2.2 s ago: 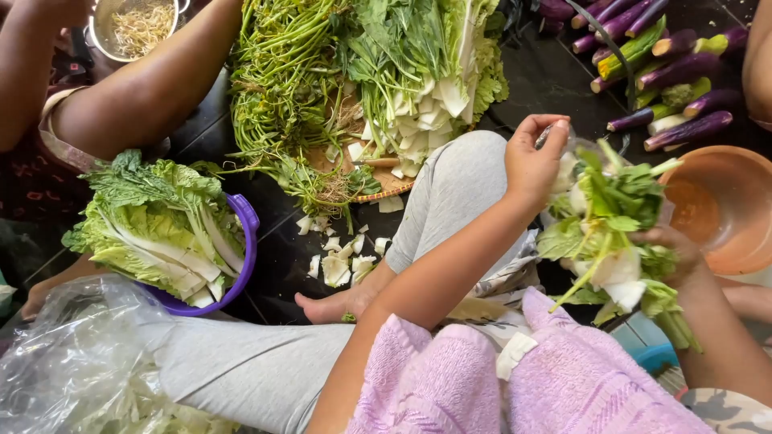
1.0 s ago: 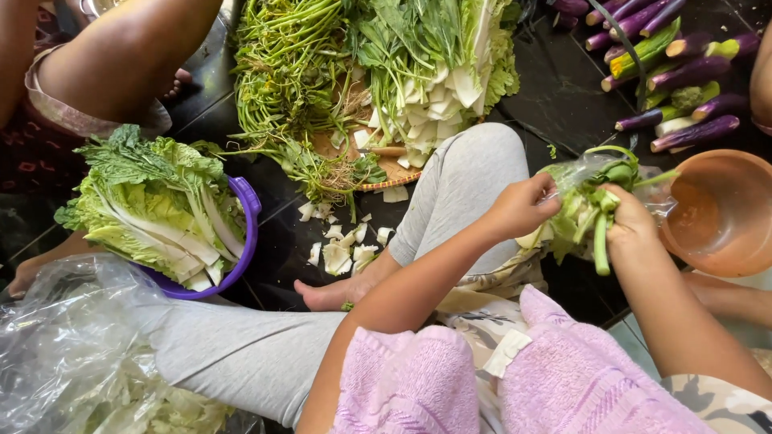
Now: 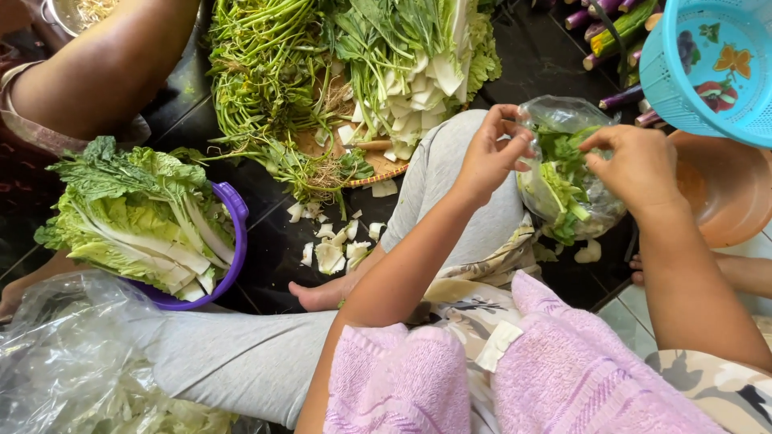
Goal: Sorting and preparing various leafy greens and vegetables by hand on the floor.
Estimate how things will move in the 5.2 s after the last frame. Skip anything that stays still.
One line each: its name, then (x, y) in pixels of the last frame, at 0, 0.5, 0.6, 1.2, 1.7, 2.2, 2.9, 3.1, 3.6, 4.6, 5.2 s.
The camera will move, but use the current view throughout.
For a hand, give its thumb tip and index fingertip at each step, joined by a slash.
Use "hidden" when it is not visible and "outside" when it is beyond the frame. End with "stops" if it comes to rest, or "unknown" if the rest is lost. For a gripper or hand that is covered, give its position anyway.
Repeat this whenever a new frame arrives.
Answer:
small clear plastic bag of scraps: (573, 169) (575, 169) (575, 169) (575, 169) (575, 169) (575, 169) (568, 173) (557, 132) (521, 97) stops
bunch of green leaf and stalk scraps: (561, 178) (560, 175) (560, 175) (560, 175) (560, 175) (560, 175) (554, 175) (543, 136) (514, 103) stops
left hand: (527, 133)/(523, 119) (496, 160)/(487, 158) (509, 184)/(499, 187) (515, 198)/(513, 200) (499, 206)/(500, 205) (501, 210)/(506, 197) (511, 198)/(513, 198) (511, 175)/(512, 177) (415, 198)/(413, 188) (363, 260)/(316, 228) (364, 264)/(336, 227)
right hand: (589, 155)/(583, 149) (635, 156)/(650, 152) (606, 206)/(626, 195) (562, 225)/(591, 212) (554, 224)/(574, 205) (558, 209)/(554, 192) (585, 209)/(609, 221) (568, 168)/(589, 168) (570, 200)/(573, 197) (544, 204)/(565, 181) (536, 256)/(535, 238)

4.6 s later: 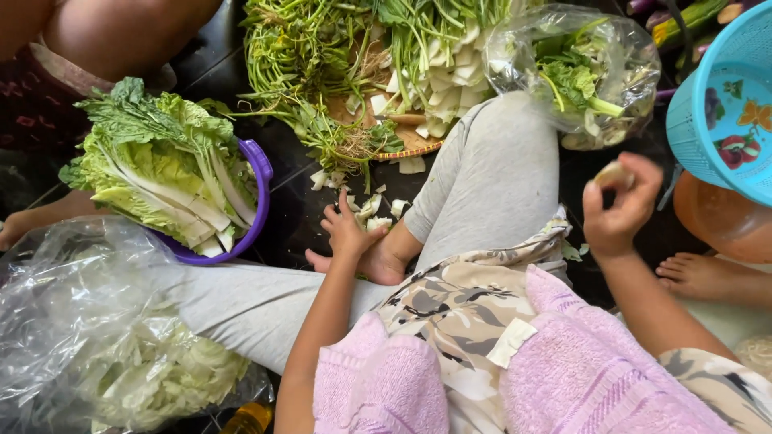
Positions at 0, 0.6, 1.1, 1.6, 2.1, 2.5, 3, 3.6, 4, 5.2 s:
handful of white cabbage trimmings: (368, 213) (367, 214) (366, 207) (372, 207) (365, 216) (368, 206) (360, 212) (366, 208) (367, 210) (346, 214)
left hand: (388, 227)/(343, 189) (388, 232)/(364, 191) (372, 215)/(352, 191) (369, 228)/(363, 203) (345, 181)/(317, 163) (350, 205)/(340, 195) (334, 194)/(319, 179) (339, 171)/(336, 166) (353, 166)/(346, 154) (357, 234)/(331, 203)
right hand: (597, 184)/(625, 160) (565, 244)/(566, 225) (582, 232)/(593, 215) (576, 84)/(591, 59) (399, 205)/(405, 160) (351, 140)/(364, 132) (361, 182)/(377, 176) (382, 200)/(391, 165) (372, 195)/(381, 158) (356, 242)/(333, 194)

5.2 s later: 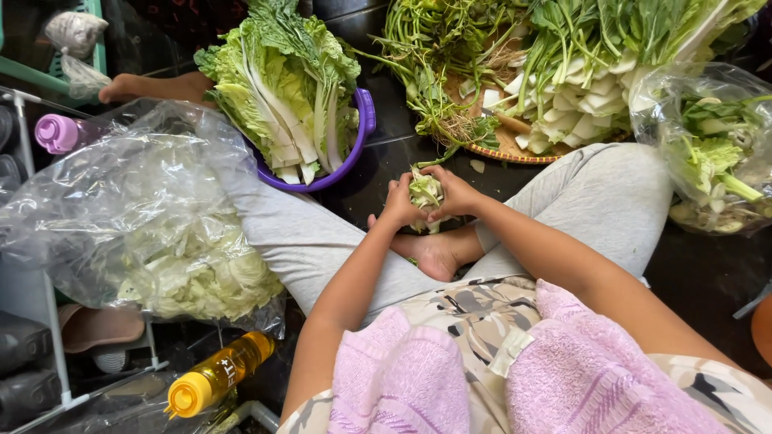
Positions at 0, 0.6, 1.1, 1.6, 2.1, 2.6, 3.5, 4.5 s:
small clear plastic bag of scraps: (712, 147) (712, 147) (712, 147) (712, 147) (748, 133) (700, 139) stops
handful of white cabbage trimmings: (425, 193) (451, 169) outside (715, 119) (697, 113) (689, 120) stops
pile of water spinach: (446, 51) (446, 51) (446, 51) (446, 51) (446, 51) (446, 51) (446, 51) (451, 35)
left hand: (428, 216)/(413, 177) (456, 175)/(428, 161) (770, 107)/(747, 55) (711, 97)/(725, 67) (671, 93)/(669, 108) (490, 167)/(498, 163) (409, 212)/(408, 196) (450, 96)/(408, 105)
right hand: (427, 223)/(422, 170) (449, 191)/(445, 150) (740, 119)/outside (723, 145)/(734, 96) (672, 121)/(681, 105) (692, 118)/(717, 121) (415, 237)/(411, 196) (698, 135)/(758, 111)

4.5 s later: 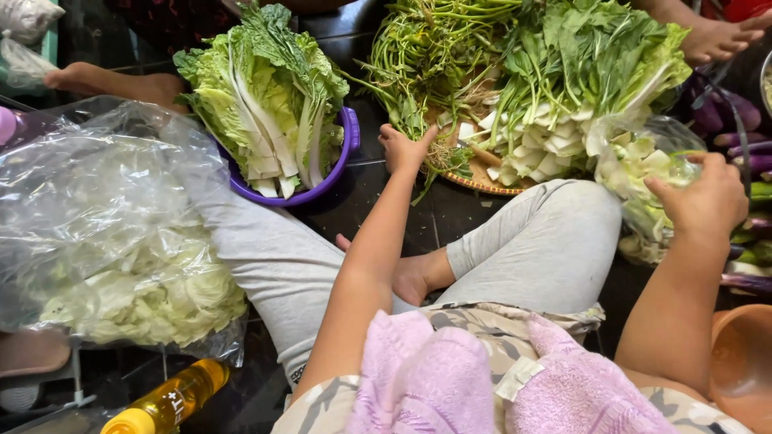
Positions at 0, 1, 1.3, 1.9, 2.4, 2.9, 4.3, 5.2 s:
small wooden-handled knife: (486, 157) (471, 148) (482, 137) (434, 186) (440, 178) (422, 219) (406, 114) (434, 177)
pile of water spinach: (437, 70) (427, 84) (427, 84) (427, 84) (427, 84) (427, 84) (431, 53) (415, 81)
single water spinach stem: hidden (384, 200) (381, 202) (414, 201) (422, 206) (353, 196) (330, 201) (367, 171)
left hand: (435, 125)/(393, 129) (384, 174)/(377, 171) (375, 185)/(365, 188) (421, 218)/(417, 215) (431, 221)/(431, 217) (378, 194)/(370, 192) (367, 199)/(348, 194) (404, 186)/(412, 194)
right hand: (647, 179)/(692, 162) (472, 158)/(474, 146) (478, 149)/(483, 140) (417, 180)/(421, 191) (417, 189)/(415, 180) (418, 195)/(396, 202) (383, 127)/(405, 115) (435, 196)/(435, 176)

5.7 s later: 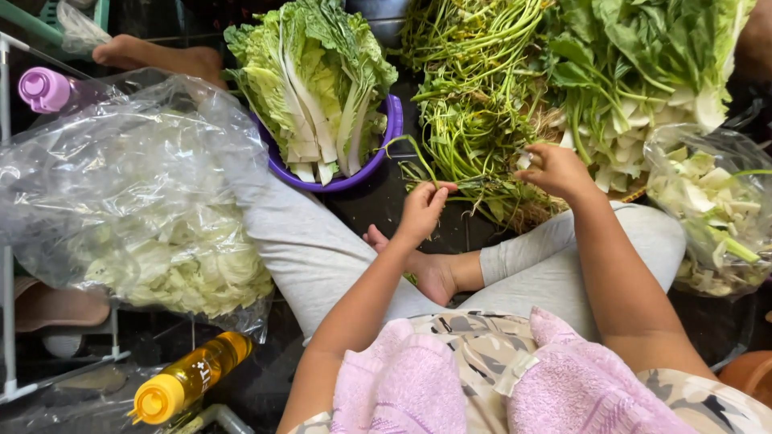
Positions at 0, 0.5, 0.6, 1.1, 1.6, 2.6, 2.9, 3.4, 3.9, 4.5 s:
small wooden-handled knife: (526, 160) (497, 173) (494, 171) (527, 154) (621, 108) (607, 86) (607, 88) (539, 58) (552, 48) (552, 65)
pile of water spinach: (480, 96) (480, 96) (480, 96) (476, 102) (478, 73) (491, 19) (471, 24) (463, 14) (453, 27) (463, 16)
pile of white-stemmed leafy greens: (639, 72) (639, 72) (639, 72) (639, 72) (639, 72) (639, 72) (639, 72) (639, 72) (650, 29) (623, 54)
single water spinach stem: (425, 163) (408, 172) (408, 172) (491, 163) (626, 74) (618, 44) (615, 50) hidden hidden hidden
left hand: (444, 189)/(454, 185) (431, 199)/(431, 194) (432, 200)/(431, 189) (502, 208)/(494, 170) (473, 193)/(503, 173) (516, 68)/(533, 1) (478, 39)/outside (458, 42)/outside (459, 45)/outside (473, 81)/(490, 32)
right hand: (518, 179)/(523, 153) (492, 187)/(495, 171) (486, 179)/(494, 175) (497, 155)/(496, 158) (591, 97)/(595, 92) (584, 82)/(585, 78) (583, 83)/(585, 79) (521, 70)/(539, 52) (560, 60)/(547, 42) outside/(665, 10)

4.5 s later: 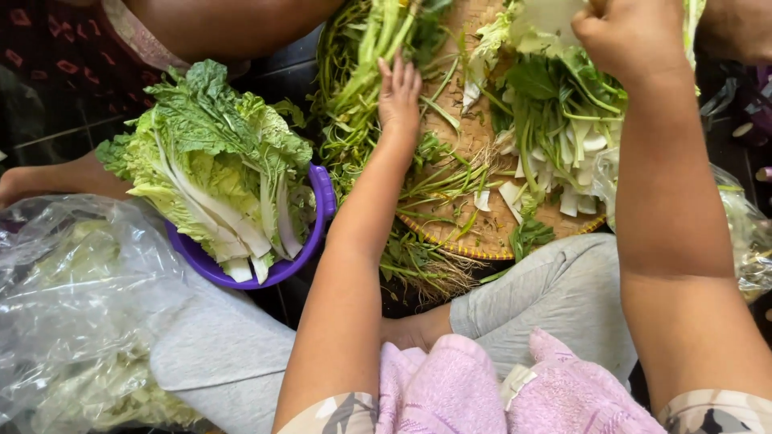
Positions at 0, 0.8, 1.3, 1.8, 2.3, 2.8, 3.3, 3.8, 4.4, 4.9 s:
small wooden-handled knife: (493, 103) (497, 132) (523, 36) (478, 59) (488, 71) (598, 19) (484, 216) (436, 279) (416, 325) (414, 312)
pile of water spinach: (368, 90) (347, 143) (347, 143) (370, 87) (366, 88) (377, 105) stops
pile of white-stemmed leafy greens: (567, 102) (595, 75) (606, 78) (597, 65) (601, 67) (584, 96) stops
pale napa cabbage leaf: (549, 22) (379, 112) (406, 253) stops
pale napa cabbage leaf: hidden (478, 50) (478, 50) (478, 50) (478, 50) (552, 16) (389, 162) (369, 251) (322, 278) (343, 272)
left hand: (412, 123)/(419, 67) (405, 140)/(399, 131) (427, 236)/(412, 238) (432, 117)/(430, 85) (411, 131)/(405, 105) (484, 120)/(482, 100) (425, 195)/(404, 167) (401, 295)/(387, 265) (357, 276)/(332, 262) (370, 275)/(347, 261)
right hand: (584, 18)/(609, 40) (478, 161)/(490, 157) (509, 51)/(508, 42) (463, 68)/(476, 75) (492, 90)/(496, 87) (556, 33)/(573, 22) (449, 228)/(444, 207) (401, 293)/(406, 282) (414, 328)/(392, 297) (408, 311)/(395, 289)

